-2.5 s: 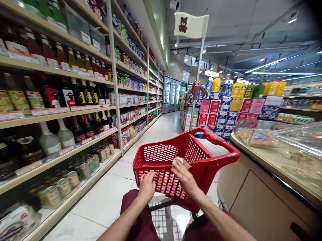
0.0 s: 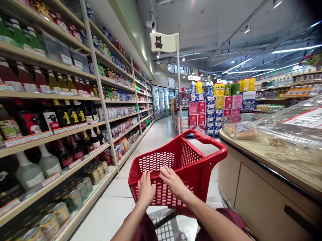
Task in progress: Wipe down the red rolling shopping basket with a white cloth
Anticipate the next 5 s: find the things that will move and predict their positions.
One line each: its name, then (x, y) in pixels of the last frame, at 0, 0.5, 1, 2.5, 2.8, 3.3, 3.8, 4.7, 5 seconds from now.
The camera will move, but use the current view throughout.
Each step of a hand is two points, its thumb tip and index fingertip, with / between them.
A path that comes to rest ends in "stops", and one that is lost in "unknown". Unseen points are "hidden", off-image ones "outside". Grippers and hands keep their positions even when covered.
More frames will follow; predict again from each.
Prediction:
red rolling shopping basket: (172, 171) (171, 172) (174, 169) (175, 165) (179, 166) (177, 164) (174, 165) (175, 162) (176, 163)
white cloth: (164, 171) (208, 151) (212, 148) (186, 170) (194, 173) (183, 171) (173, 193) (194, 180) (197, 179)
left hand: (153, 185)/(151, 172) (149, 192)/(151, 175) (156, 191)/(156, 173) (164, 186)/(164, 175) (173, 189)/(174, 175) (166, 188)/(167, 173) (159, 187)/(164, 174) (174, 195)/(179, 179) (172, 197)/(177, 180)
right hand: (168, 176)/(161, 173) (209, 160)/(200, 155) (212, 158)/(203, 152) (186, 179)/(179, 172) (193, 184)/(186, 174) (184, 181)/(178, 172) (175, 198)/(168, 192) (200, 192)/(192, 182) (202, 191)/(194, 181)

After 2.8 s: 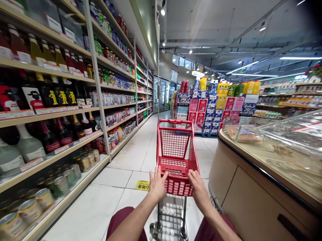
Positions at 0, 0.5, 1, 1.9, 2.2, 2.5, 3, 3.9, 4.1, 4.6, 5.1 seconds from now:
red rolling shopping basket: (176, 163) (173, 161) (170, 162) stops
white cloth: (191, 173) (180, 170) (167, 193) (191, 180) (194, 180) (180, 173) (162, 186) (183, 170) (186, 168) (180, 170) (171, 171)
left hand: (166, 188)/(169, 172) (160, 186)/(162, 170) (151, 184)/(159, 170) (167, 194)/(174, 178) (165, 196)/(172, 179) (159, 195)/(166, 177) (149, 196)/(153, 177) (160, 188)/(163, 171) stops
right hand: (189, 184)/(183, 173) (179, 181)/(174, 170) (168, 197)/(161, 191) (195, 193)/(188, 183) (198, 192)/(191, 182) (184, 193)/(177, 184) (161, 194)/(154, 188) (186, 181)/(180, 172) (183, 179)/(178, 170) (181, 180)/(175, 171) (178, 181)/(172, 172)

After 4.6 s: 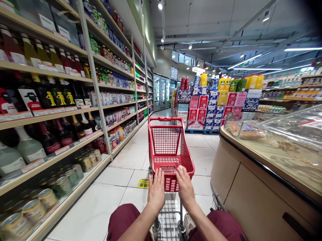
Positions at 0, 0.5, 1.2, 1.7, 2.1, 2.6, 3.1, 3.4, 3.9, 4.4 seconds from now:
white cloth: (180, 169) (171, 170) (170, 170) (188, 165) (177, 167) (170, 168) (181, 167) (186, 166) (173, 169) (188, 168)
right hand: (181, 180)/(175, 170) (178, 181)/(171, 172) (177, 180)/(170, 171) (181, 176)/(176, 166) (177, 176)/(172, 166) (175, 178)/(168, 169) (178, 176)/(172, 167) (180, 176)/(173, 166) (180, 179)/(172, 170) (190, 178)/(184, 166)

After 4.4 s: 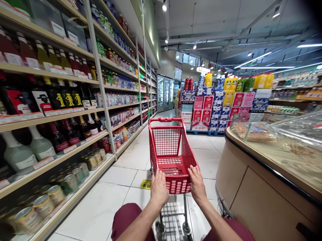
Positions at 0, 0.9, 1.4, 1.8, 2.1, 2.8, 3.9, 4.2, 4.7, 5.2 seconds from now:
red rolling shopping basket: (172, 161) (163, 160) (162, 153) (161, 151) (162, 152) (162, 156) (164, 151) (165, 148) stops
white cloth: (192, 169) (198, 169) (184, 156) (172, 153) (167, 153) (149, 151) (187, 152) (188, 151) (202, 153) (180, 165)
left hand: (166, 187)/(164, 173) (165, 173)/(167, 158) (160, 166)/(160, 153) (156, 163)/(157, 151) (154, 167)/(155, 153) (133, 161)/(136, 148) (150, 157)/(152, 145) (157, 158)/(159, 147) (172, 168)/(175, 157) (166, 171)/(169, 159)
right hand: (194, 179)/(188, 168) (197, 180)/(191, 167) (189, 167)/(183, 157) (180, 161)/(173, 153) (175, 162)/(168, 154) (151, 159)/(146, 150) (183, 159)/(178, 151) (191, 159)/(185, 151) (202, 169)/(198, 159) (184, 170)/(177, 161)

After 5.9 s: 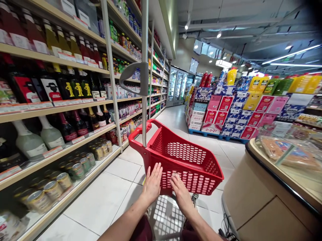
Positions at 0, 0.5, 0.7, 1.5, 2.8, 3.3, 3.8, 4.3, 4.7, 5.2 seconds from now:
white cloth: (174, 176) (153, 153) (146, 164) (160, 160) (207, 170) (219, 185) (211, 167) (219, 173) (208, 168) (220, 174)
left hand: (158, 181)/(163, 166) (141, 178)/(144, 162) (134, 180)/(136, 163) (145, 176)/(149, 161) (188, 183)/(195, 170) (192, 184)/(199, 170) (171, 171)/(175, 159) stops
right hand: (175, 181)/(169, 173) (153, 171)/(148, 163) (142, 170)/(136, 165) (160, 171)/(155, 164) (209, 187)/(202, 176) (224, 191)/(216, 179) (212, 178)/(206, 167) (216, 181)/(212, 168) (213, 174)/(209, 163) (224, 175)/(221, 168)

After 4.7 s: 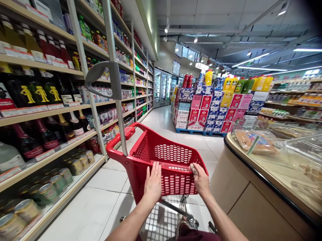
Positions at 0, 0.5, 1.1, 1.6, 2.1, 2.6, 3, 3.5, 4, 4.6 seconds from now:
white cloth: (194, 169) (205, 173) (199, 177) (196, 172) (188, 169) (200, 173) (184, 171) (146, 162) (149, 161) (194, 170)
left hand: (158, 180)/(161, 166) (160, 180)/(161, 165) (160, 180)/(161, 165) (160, 180)/(161, 166) (160, 181)/(161, 166) (149, 178)/(151, 162) (146, 179)/(150, 164) (119, 170)/(121, 154) (131, 176)/(135, 159) (152, 179)/(156, 164)
right hand: (198, 174)/(194, 164) (208, 174)/(205, 168) (197, 180)/(198, 168) (200, 178)/(196, 168) (196, 179)/(191, 169) (195, 179)/(191, 167) (182, 178)/(177, 165) (149, 168)/(146, 156) (154, 171)/(149, 160) (191, 179)/(185, 168)

